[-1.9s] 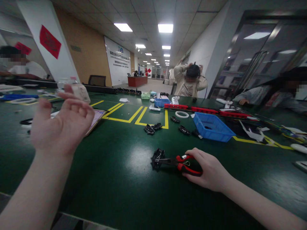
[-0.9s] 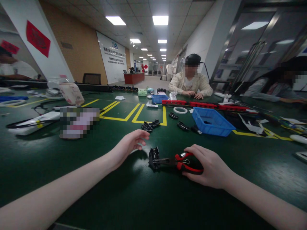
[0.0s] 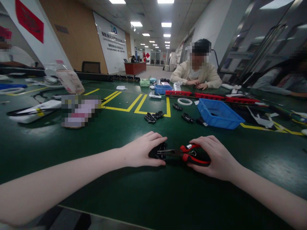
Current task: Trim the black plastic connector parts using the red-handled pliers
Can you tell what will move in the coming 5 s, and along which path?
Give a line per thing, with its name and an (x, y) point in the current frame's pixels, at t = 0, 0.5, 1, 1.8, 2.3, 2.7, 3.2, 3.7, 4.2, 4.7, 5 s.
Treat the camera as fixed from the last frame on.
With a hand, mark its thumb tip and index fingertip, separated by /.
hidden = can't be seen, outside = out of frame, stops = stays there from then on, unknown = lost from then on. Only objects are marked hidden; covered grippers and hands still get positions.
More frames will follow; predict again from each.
red-handled pliers: (185, 154) (187, 153) (187, 154) (187, 152) (187, 154) (187, 154) (188, 152) (189, 153) (188, 155) (192, 153) (194, 154)
black plastic connector part: (159, 152) (159, 153) (158, 154) (158, 154) (159, 154) (159, 154) (158, 154) (158, 154) (155, 157) (160, 156) (161, 159)
left hand: (166, 164)/(172, 139) (166, 165)/(171, 141) (166, 166)/(171, 142) (166, 167)/(171, 142) (164, 167)/(169, 141) (163, 164)/(172, 148) (163, 165)/(172, 148) (164, 166)/(173, 144) (153, 162)/(167, 147) (156, 157)/(163, 149) (157, 165)/(161, 151)
right hand: (190, 162)/(189, 145) (192, 161)/(190, 146) (192, 162)/(191, 146) (192, 161)/(192, 146) (192, 162)/(191, 147) (192, 162)/(190, 147) (193, 161)/(191, 147) (194, 162)/(191, 147) (194, 163)/(192, 148) (197, 163)/(194, 148) (200, 164)/(196, 149)

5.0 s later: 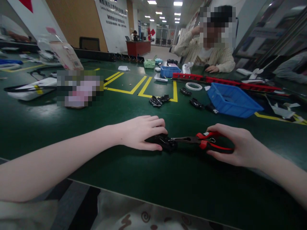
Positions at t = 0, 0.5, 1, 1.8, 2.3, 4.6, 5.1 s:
red-handled pliers: (202, 141) (204, 141) (205, 140) (204, 140) (200, 140) (202, 131) (202, 131)
left hand: (162, 148)/(166, 136) (161, 147)/(164, 137) (162, 147)/(165, 136) (161, 146)/(164, 136) (162, 146)/(170, 134) (161, 133)/(163, 134) (159, 131)/(162, 132)

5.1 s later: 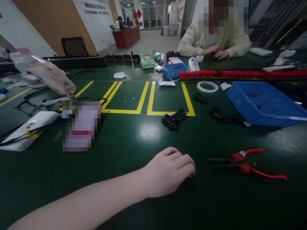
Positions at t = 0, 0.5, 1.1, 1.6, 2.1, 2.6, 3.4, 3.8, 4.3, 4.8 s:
red-handled pliers: (241, 164) (241, 164) (241, 159) (208, 147) (208, 155) (203, 160) (203, 160) (204, 159) (207, 158) (207, 159)
black plastic connector part: hidden (188, 171) (185, 173) (185, 169) (181, 174) (181, 177) (182, 176) (181, 173) (182, 168) (183, 168)
left hand: (189, 174)/(192, 174) (189, 174)/(190, 175) (191, 177)/(192, 176) (191, 181)/(193, 167) (192, 185)/(187, 175) (194, 190)/(180, 180) (189, 185)/(186, 175) (190, 182)/(191, 169) (192, 177)/(197, 157) (193, 179)/(197, 162)

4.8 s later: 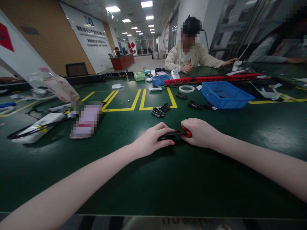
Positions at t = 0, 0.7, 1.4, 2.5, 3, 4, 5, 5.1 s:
red-handled pliers: (186, 133) (192, 127) (193, 126) (190, 132) stops
black plastic connector part: (166, 138) (165, 135) (166, 138) (160, 134) (160, 134) (160, 134) (164, 132) (164, 133)
left hand: (173, 143)/(177, 133) (172, 140)/(177, 127) (172, 144)/(171, 137) (164, 136)/(165, 135) (164, 135)/(166, 134) (163, 138)/(170, 128) (165, 131)/(166, 131) (165, 132)/(166, 131)
right hand: (182, 135)/(185, 133) (183, 132)/(187, 127) (199, 134)/(198, 120) (196, 139)/(195, 124) (196, 139)/(195, 123) (195, 138)/(195, 124) (192, 137)/(190, 125) (192, 137)/(189, 125)

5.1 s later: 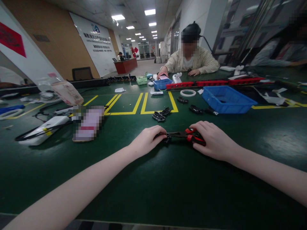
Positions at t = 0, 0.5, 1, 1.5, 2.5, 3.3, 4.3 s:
left hand: (165, 136)/(167, 136) (168, 146)/(168, 133) (169, 145)/(164, 138) (167, 146)/(165, 138) (168, 148)/(166, 139) stops

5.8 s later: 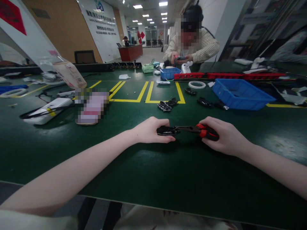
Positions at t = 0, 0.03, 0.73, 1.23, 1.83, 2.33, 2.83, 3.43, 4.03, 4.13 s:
left hand: (175, 141)/(166, 135) (175, 141)/(166, 135) (175, 142)/(166, 135) (176, 143)/(166, 135) (175, 143)/(167, 135) (175, 143)/(168, 136) (175, 144)/(172, 135) (169, 138)/(178, 122) (178, 143)/(180, 122) (177, 143)/(180, 123)

